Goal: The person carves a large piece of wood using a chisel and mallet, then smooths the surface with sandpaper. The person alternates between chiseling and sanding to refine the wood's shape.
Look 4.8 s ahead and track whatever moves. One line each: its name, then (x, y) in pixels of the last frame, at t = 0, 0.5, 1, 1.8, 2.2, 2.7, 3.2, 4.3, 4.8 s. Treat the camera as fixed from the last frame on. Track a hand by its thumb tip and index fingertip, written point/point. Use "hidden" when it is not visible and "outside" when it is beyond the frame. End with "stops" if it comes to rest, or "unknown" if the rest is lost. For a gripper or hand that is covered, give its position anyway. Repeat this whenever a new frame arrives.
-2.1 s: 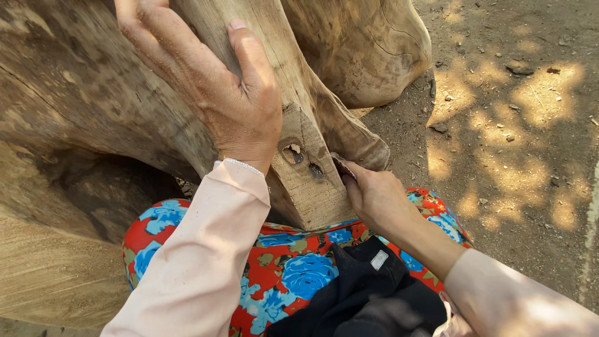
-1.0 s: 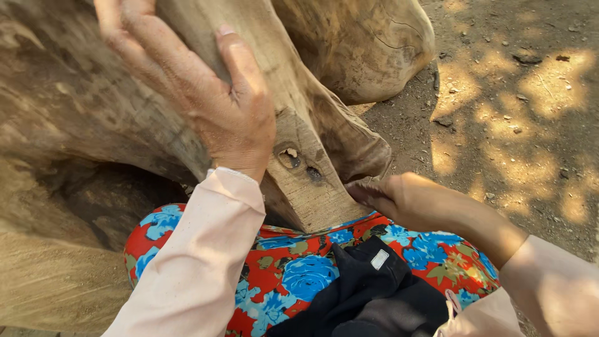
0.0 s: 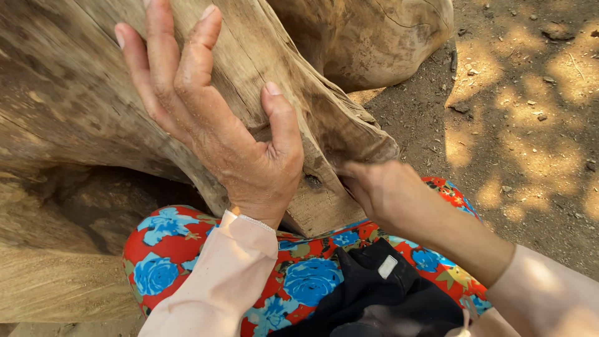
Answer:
maroon sandpaper disc: (344, 174) (343, 165) (334, 141) (325, 123) (334, 139) (332, 153) (327, 157) (286, 80) (296, 119)
left hand: (264, 89)/(208, 24) (263, 91)/(217, 24) (266, 97)/(237, 25) (265, 88)/(231, 14) (262, 87)/(224, 15) (258, 88)/(220, 18) (249, 98)/(210, 17) (270, 63)/(262, 64) (276, 100)/(273, 95)
right hand: (349, 183)/(345, 175) (343, 169)/(349, 175) (340, 151)/(344, 161) (344, 139)/(335, 125) (359, 176)/(352, 162) (339, 166)/(335, 162) (334, 176)/(325, 154) unknown

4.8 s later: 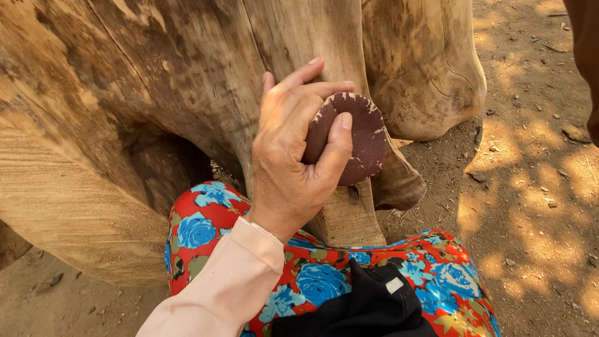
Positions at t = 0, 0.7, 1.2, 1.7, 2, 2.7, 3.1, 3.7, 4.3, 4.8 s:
maroon sandpaper disc: (351, 139) (314, 146) (310, 148) (305, 145) (302, 145) (299, 146) (301, 145) (304, 146) (310, 145) (310, 142)
wooden-handled chisel: hidden (450, 234) (406, 296) (418, 271) (401, 281) (386, 275) (383, 264) (381, 254) (364, 238) (361, 230)
left hand: (341, 119)/(338, 115) (310, 125)/(293, 146) (295, 136)/(299, 142) (290, 135)/(294, 140) (285, 137)/(293, 139) (285, 130)/(284, 141) (286, 129)/(287, 139) (291, 130)/(292, 140) (298, 131)/(301, 138) (302, 121)/(299, 133)

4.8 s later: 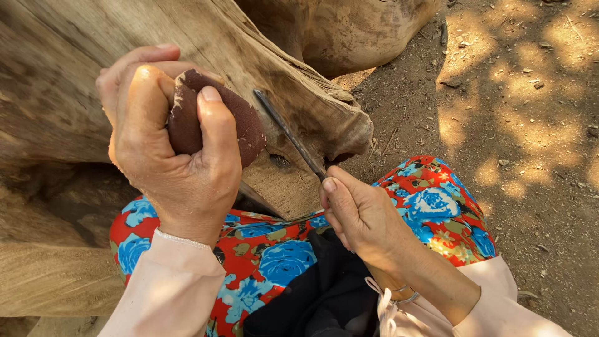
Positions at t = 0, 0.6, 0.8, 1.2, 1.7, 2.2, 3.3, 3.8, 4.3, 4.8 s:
maroon sandpaper disc: (223, 120) (223, 117) (227, 116) (239, 104) (260, 112) (265, 114) (260, 116) (269, 113) stops
wooden-handled chisel: (332, 187) (365, 192) (334, 162) (436, 210) (418, 204) (433, 178) (431, 195) (425, 196) (415, 196) (409, 206)
left hand: (202, 100)/(205, 115) (203, 109)/(208, 112) (211, 103)/(212, 105) (240, 91)/(232, 97) (275, 96)/(270, 96) (275, 101)/(271, 100) (267, 103)/(266, 105) (277, 98)/(272, 103) (277, 101)/(270, 97) (269, 107)/(265, 110)
right hand: (336, 185)/(338, 215) (332, 164)/(346, 202) (331, 151)/(345, 183) (433, 214)/(426, 208) (402, 208)/(401, 193) (406, 174)/(417, 178) (407, 193)/(418, 193) (401, 199)/(417, 187) (403, 203)/(417, 191) (400, 215)/(414, 205)

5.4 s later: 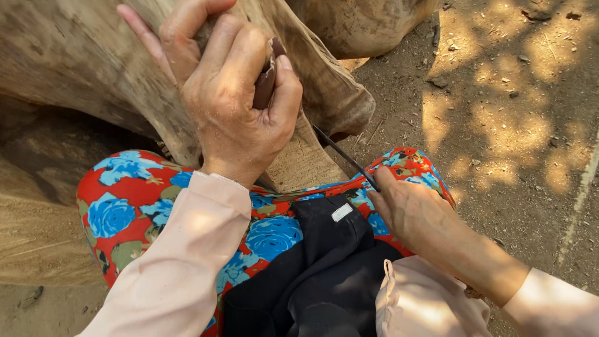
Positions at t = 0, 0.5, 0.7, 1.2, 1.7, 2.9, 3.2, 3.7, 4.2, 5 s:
maroon sandpaper disc: (268, 79) (265, 78) (268, 77) (270, 66) (267, 67) (234, 37) (240, 37) (241, 32) (242, 25) (235, 20)
wooden-handled chisel: (382, 191) (383, 190) (386, 190) (382, 198) (382, 194) (378, 224) (369, 225) (370, 221) (406, 205) (404, 206)
left hand: (272, 70)/(266, 69) (278, 66)/(270, 66) (276, 64)/(272, 65) (273, 60)/(265, 64) (265, 64)/(265, 60) (228, 31)/(228, 0) (235, 22)/outside (238, 23)/outside outside outside
right hand: (368, 197)/(384, 189) (375, 194)/(387, 185) (374, 196)/(386, 184) (369, 205)/(378, 188) (373, 195)/(380, 176) (365, 189)/(348, 217) (359, 191)/(339, 212) (366, 193)/(351, 213) (379, 166)/(376, 193) (362, 169)/(363, 199)

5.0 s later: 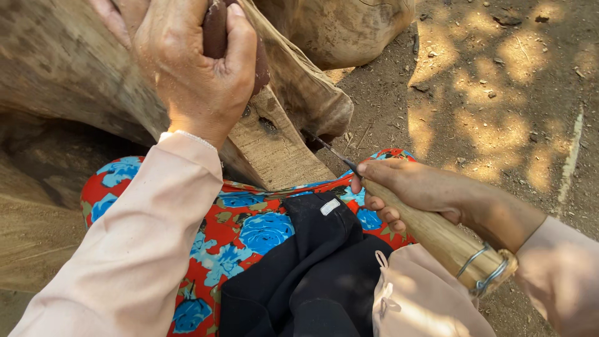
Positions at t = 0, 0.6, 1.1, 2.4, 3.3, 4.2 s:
maroon sandpaper disc: (223, 36) (394, 181) (383, 166) (306, 110) (304, 117) (307, 122)
wooden-handled chisel: (391, 202) (361, 119) (364, 99) (197, 6) (204, 9) (206, 13)
left hand: (226, 17)/outside (367, 154)/(382, 140) (391, 150)/(384, 132) (229, 18)/outside (228, 26)/outside (226, 34)/(212, 1)
right hand: (351, 169)/(353, 198) (373, 103)/(353, 106) (391, 163)/(367, 144) (313, 120)/(317, 106) (314, 127)/(317, 123) (316, 124)/(319, 121)

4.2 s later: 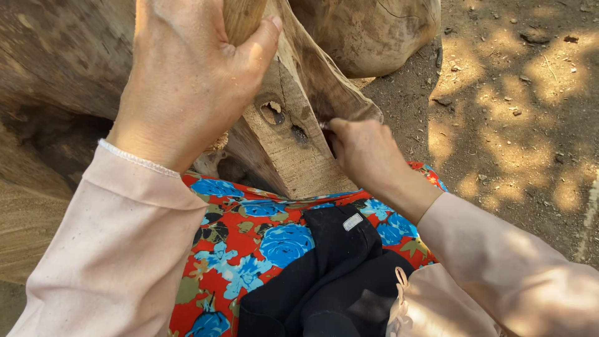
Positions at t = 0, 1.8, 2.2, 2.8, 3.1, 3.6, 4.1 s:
maroon sandpaper disc: (327, 131) (351, 125) (347, 130) (348, 126) (347, 124) (340, 114) (341, 131)
wooden-handled chisel: (243, 19) (258, 21) (259, 20) (251, 23) (250, 27) (251, 24) (243, 18)
left hand: (261, 40)/(251, 6) (278, 32)/(260, 7) (271, 32)/outside (271, 31)/(260, 7) (276, 28)/(260, 18) (266, 47)/outside (250, 50)/outside
right hand: (335, 133)/(338, 131) (353, 142)/(339, 125) (353, 141)/(342, 127) (357, 137)/(346, 126) (354, 135)/(339, 120) (347, 136)/(334, 120) (354, 141)/(340, 130)

